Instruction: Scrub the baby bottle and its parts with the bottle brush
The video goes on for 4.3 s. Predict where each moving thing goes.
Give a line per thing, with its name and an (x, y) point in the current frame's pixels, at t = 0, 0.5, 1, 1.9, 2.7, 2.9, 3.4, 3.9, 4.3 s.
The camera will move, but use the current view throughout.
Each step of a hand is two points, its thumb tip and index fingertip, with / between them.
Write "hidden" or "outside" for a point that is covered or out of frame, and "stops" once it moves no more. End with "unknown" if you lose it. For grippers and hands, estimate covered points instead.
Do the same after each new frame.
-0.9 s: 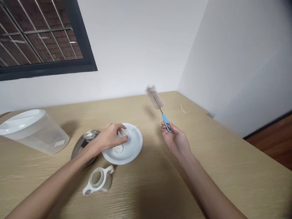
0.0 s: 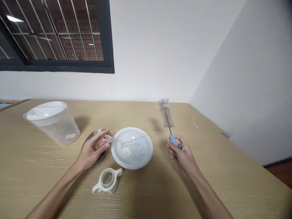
bottle brush with blue handle: (169, 123) (145, 137) (142, 144) (143, 143) (139, 146) (139, 146) (141, 145) (136, 149) (141, 146)
clear silicone bottle nipple: (110, 139) (112, 141) (109, 145) (108, 143) (106, 143) (107, 143) (107, 144) stops
left hand: (109, 143)/(110, 131) (109, 140)/(110, 139) (108, 143)/(108, 144) (106, 144)/(108, 139) (106, 145)/(103, 143) (107, 146)/(103, 145) (107, 146)/(100, 150) (107, 148)/(103, 149) (109, 149)/(106, 144)
right hand: (167, 139)/(171, 139) (157, 150)/(152, 143) (155, 153)/(149, 146) (155, 153)/(149, 146) (152, 155)/(147, 148) (151, 156)/(146, 148) (153, 154)/(149, 147) (152, 156)/(146, 148) (154, 155)/(149, 147)

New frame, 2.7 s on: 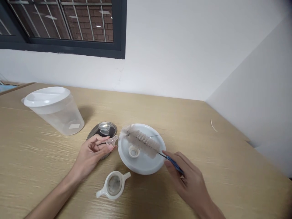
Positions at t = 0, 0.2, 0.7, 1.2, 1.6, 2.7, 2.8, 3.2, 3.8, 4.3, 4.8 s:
clear silicone bottle nipple: (113, 141) (114, 141) (114, 143) (115, 144) (115, 145) (114, 144) (114, 143) (113, 142) (114, 145) stops
left hand: (113, 145)/(109, 140) (114, 146)/(109, 144) (114, 146)/(106, 149) (115, 148)/(109, 148) (116, 150)/(113, 142) (112, 146)/(112, 142) (111, 145)/(113, 142) (109, 143)/(112, 142) (116, 150)/(111, 136) (115, 151)/(111, 138) (116, 152)/(111, 139)

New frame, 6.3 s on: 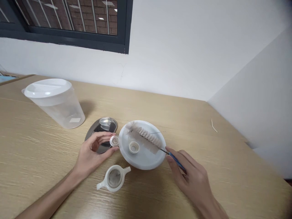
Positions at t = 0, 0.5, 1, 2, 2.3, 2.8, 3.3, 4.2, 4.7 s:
bottle brush with blue handle: (155, 145) (155, 145) (149, 151) (150, 149) (155, 147) (153, 148) (153, 149) (152, 150) (155, 148)
left hand: (117, 148)/(112, 135) (116, 149)/(111, 135) (116, 147)/(113, 137) (114, 147)/(114, 144) (115, 146)/(112, 137) (115, 146)/(111, 134) stops

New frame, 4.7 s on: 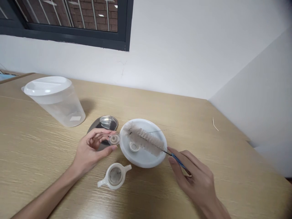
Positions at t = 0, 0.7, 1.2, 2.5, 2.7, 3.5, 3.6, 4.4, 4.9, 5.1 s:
left hand: (115, 147)/(110, 133) (116, 148)/(110, 133) (115, 147)/(111, 133) (116, 148)/(111, 133) (116, 148)/(111, 133) (116, 147)/(111, 134) (116, 147)/(111, 134) (113, 141)/(112, 132) (117, 146)/(113, 133) (118, 146)/(113, 134)

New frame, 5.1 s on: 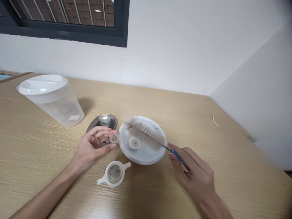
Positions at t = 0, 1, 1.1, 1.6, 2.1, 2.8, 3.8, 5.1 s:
bottle brush with blue handle: (157, 142) (148, 146) (148, 146) (153, 144) (146, 147) (155, 142) (148, 148) (152, 145)
left hand: (116, 144)/(111, 132) (116, 143)/(113, 135) (116, 142)/(114, 135) (117, 142)/(115, 135) (116, 144)/(115, 136) (116, 143)/(114, 137) (116, 143)/(112, 136) (117, 142)/(113, 133)
right hand: (172, 154)/(169, 147) (165, 157)/(163, 148) (165, 156)/(164, 147) (169, 155)/(167, 146) (163, 158)/(161, 150) (170, 154)/(168, 148) (164, 159)/(163, 152) (168, 156)/(166, 149)

